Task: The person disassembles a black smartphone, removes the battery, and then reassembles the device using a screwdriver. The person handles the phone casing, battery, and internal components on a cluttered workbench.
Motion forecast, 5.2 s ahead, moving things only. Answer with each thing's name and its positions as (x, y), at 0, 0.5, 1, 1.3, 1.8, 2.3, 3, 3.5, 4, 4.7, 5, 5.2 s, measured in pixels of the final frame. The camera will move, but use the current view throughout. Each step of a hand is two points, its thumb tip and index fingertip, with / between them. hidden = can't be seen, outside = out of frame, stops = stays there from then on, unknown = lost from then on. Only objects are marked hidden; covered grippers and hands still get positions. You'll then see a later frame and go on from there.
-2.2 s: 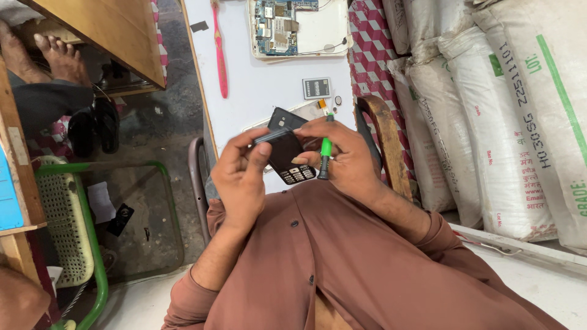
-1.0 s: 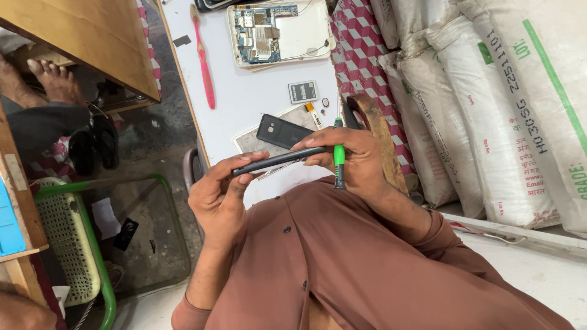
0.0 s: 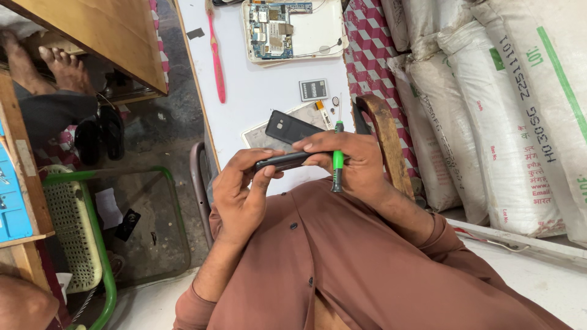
black keypad phone: (288, 160) (285, 166) (288, 169) (294, 166) (296, 166) (294, 172) (297, 161) (298, 164) (293, 172) (285, 176) (285, 172) (286, 169)
green and black screwdriver: (338, 153) (330, 161) (333, 159) (335, 157) (337, 157) (336, 160) (348, 142) (340, 153) (354, 153) (341, 158) (346, 155) (347, 153)
left hand: (271, 165)/(270, 153) (287, 173)/(281, 156) (294, 177)/(286, 162) (299, 177)/(279, 154) (292, 177)/(281, 166) (293, 179)/(284, 170) (298, 176)/(283, 156) (290, 177)/(290, 160) (294, 182)/(280, 167) (292, 181)/(283, 165) (290, 184)/(279, 161) (276, 183)/(269, 162)
right hand: (309, 160)/(309, 147) (305, 175)/(302, 152) (308, 183)/(303, 151) (312, 163)/(304, 150) (306, 169)/(307, 154) (303, 174)/(305, 158) (325, 149)/(323, 139) (312, 167)/(306, 150) (318, 159)/(322, 148) (305, 171)/(308, 157) (309, 166)/(315, 155) (310, 163)/(314, 150)

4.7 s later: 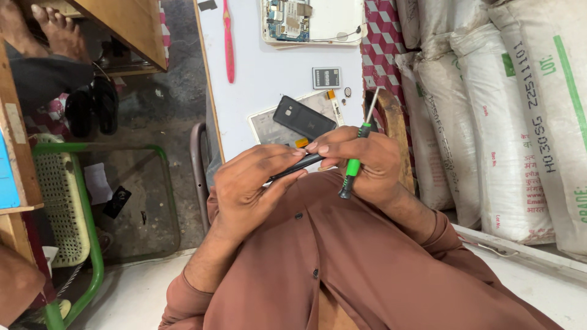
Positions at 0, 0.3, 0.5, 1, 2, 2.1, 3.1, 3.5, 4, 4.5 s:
black keypad phone: (296, 167) (296, 163) (299, 160) (302, 165) (307, 150) (307, 151) (302, 165) (302, 158) (306, 158) (281, 134)
green and black screwdriver: (357, 153) (362, 150) (364, 148) (349, 158) (349, 142) (346, 142) (347, 160) (344, 154) (343, 154) (343, 169)
left hand: (303, 172)/(296, 155) (301, 175)/(293, 151) (287, 173)/(282, 151) (298, 173)/(294, 153) (301, 165)/(290, 142) (303, 167)/(290, 142) (300, 171)/(301, 156) (296, 164)/(290, 150) (306, 166)/(298, 145) (278, 153)/(284, 143)
right hand: (317, 163)/(323, 149) (322, 158)/(329, 147) (323, 156)/(330, 142) (308, 169)/(314, 151) (324, 144)/(320, 137) (319, 139)/(317, 134) (307, 170)/(314, 155) (313, 169)/(312, 146) (316, 157)/(309, 142) (315, 166)/(309, 166)

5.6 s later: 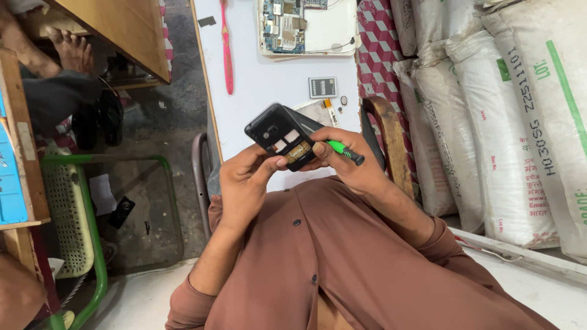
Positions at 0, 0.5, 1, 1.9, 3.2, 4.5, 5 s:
black keypad phone: (283, 138) (278, 145) (244, 134) (242, 146) (251, 151) (279, 145) (273, 138)
green and black screwdriver: (338, 147) (351, 144) (377, 124) (337, 93) (343, 121) (321, 139) (323, 149)
Samsung phone battery: (322, 87) (322, 87) (322, 87) (316, 93) (321, 125) (289, 156) (278, 146)
left hand: (283, 157)/(282, 150) (279, 159)/(272, 153) (245, 141)/(243, 137) (222, 156)/(245, 127) (236, 168)/(244, 112) (282, 161)/(280, 132) (281, 153)/(274, 126)
right hand: (317, 144)/(305, 144) (330, 137)/(318, 133) (353, 114)/(355, 100) (317, 102)/(322, 88) (333, 121)/(330, 112) (292, 147)/(294, 134) (296, 158)/(297, 145)

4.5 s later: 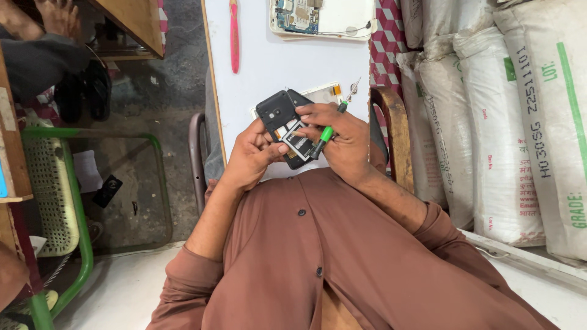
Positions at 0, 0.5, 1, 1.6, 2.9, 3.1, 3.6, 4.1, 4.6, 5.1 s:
black keypad phone: (287, 129) (282, 121) (283, 120) (296, 128) (295, 142) (294, 145) (292, 146) (280, 128) (290, 144) (295, 138)
green and black screwdriver: (332, 126) (334, 136) (329, 137) (333, 129) (323, 135) (324, 139) (322, 140) (335, 135) (329, 131) (334, 130)
Samsung phone battery: (299, 140) (290, 129) (291, 128) (301, 140) (304, 152) (304, 154) (302, 155) (288, 133) hidden hidden
left hand: (288, 146)/(287, 115) (288, 137)/(282, 109) (284, 134)/(282, 106) (294, 142)/(294, 114) (293, 149)/(293, 137) (292, 156)/(291, 139) (291, 156)/(293, 141) (270, 126)/(269, 96) (295, 151)/(275, 102) (306, 148)/(274, 102)
right hand: (301, 132)/(305, 118) (305, 143)/(308, 130) (297, 148)/(303, 131) (307, 132)/(307, 118) (299, 144)/(306, 139) (300, 150)/(305, 139) (299, 150)/(305, 138) (304, 144)/(303, 120) (306, 152)/(302, 132) (312, 148)/(312, 129)

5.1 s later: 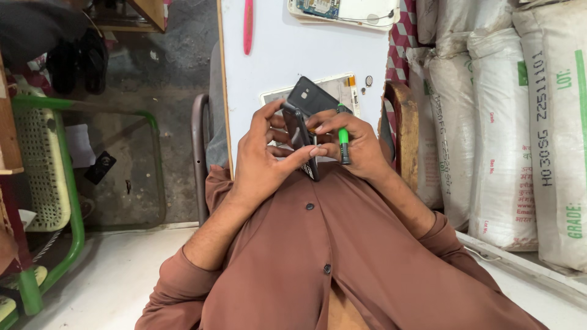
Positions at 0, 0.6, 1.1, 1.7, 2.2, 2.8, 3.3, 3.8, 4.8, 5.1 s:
black keypad phone: (301, 140) (288, 132) (292, 140) (300, 151) (296, 144) (294, 146) (295, 138) (295, 131) stops
green and black screwdriver: (343, 134) (335, 154) (340, 167) (357, 178) (354, 173) (353, 177) (350, 158) (339, 146) (346, 141) (346, 141)
Samsung phone battery: hidden (299, 141) (304, 148) (313, 158) (309, 156) (304, 158) (306, 153) (301, 145) stops
left hand: (313, 152)/(281, 101) (296, 154)/(273, 93) (293, 161)/(275, 99) (301, 178)/(285, 110) (291, 168)/(285, 109) (282, 164)/(292, 123) (285, 159)/(294, 140) (295, 154)/(298, 132) (291, 146)/(296, 121) (292, 147)/(297, 123)
right hand: (318, 151)/(320, 132) (307, 172)/(304, 152) (307, 182)/(306, 160) (319, 178)/(318, 175) (308, 186)/(315, 171) (306, 187)/(315, 177) (305, 178)/(311, 145) (304, 165)/(306, 128) (316, 152)/(315, 124) (317, 150)/(317, 128)

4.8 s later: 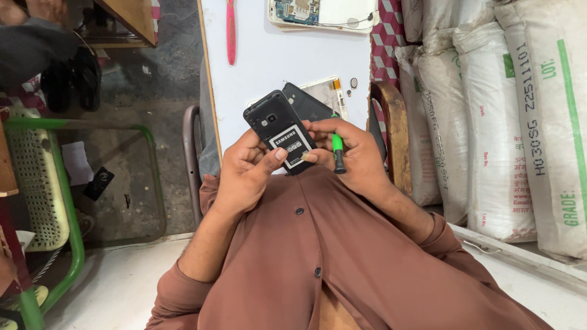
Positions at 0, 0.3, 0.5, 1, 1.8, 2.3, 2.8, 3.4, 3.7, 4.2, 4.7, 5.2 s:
black keypad phone: (282, 132) (284, 133) (284, 134) (272, 124) (280, 128) (285, 133) (284, 135) (286, 141) stops
green and black screwdriver: (337, 144) (337, 144) (336, 145) (344, 141) (333, 146) (343, 159) (344, 158) (353, 174) (361, 181) (385, 152) (352, 164) (354, 169)
Samsung phone battery: (291, 146) (293, 147) (292, 147) (281, 136) (290, 140) (296, 145) (295, 147) (298, 156) (304, 163) (327, 146) (296, 154) (296, 155)
left hand: (282, 151)/(286, 126) (283, 152)/(288, 128) (280, 150)/(288, 129) (265, 135)/(277, 118) (271, 137)/(284, 117) (281, 152)/(290, 122) (276, 153)/(292, 124) (279, 160)/(298, 131) (279, 165)/(300, 138) (279, 164)/(289, 136) (278, 161)/(295, 131) (279, 161)/(298, 135)
right hand: (308, 155)/(306, 128) (309, 154)/(308, 132) (308, 156)/(307, 133) (323, 139)/(312, 120) (296, 161)/(298, 141) (302, 168)/(311, 150) (302, 168)/(310, 152) (305, 179)/(319, 166) (308, 184)/(324, 172) (340, 163)/(352, 146) (305, 179)/(316, 162) (305, 182)/(318, 166)

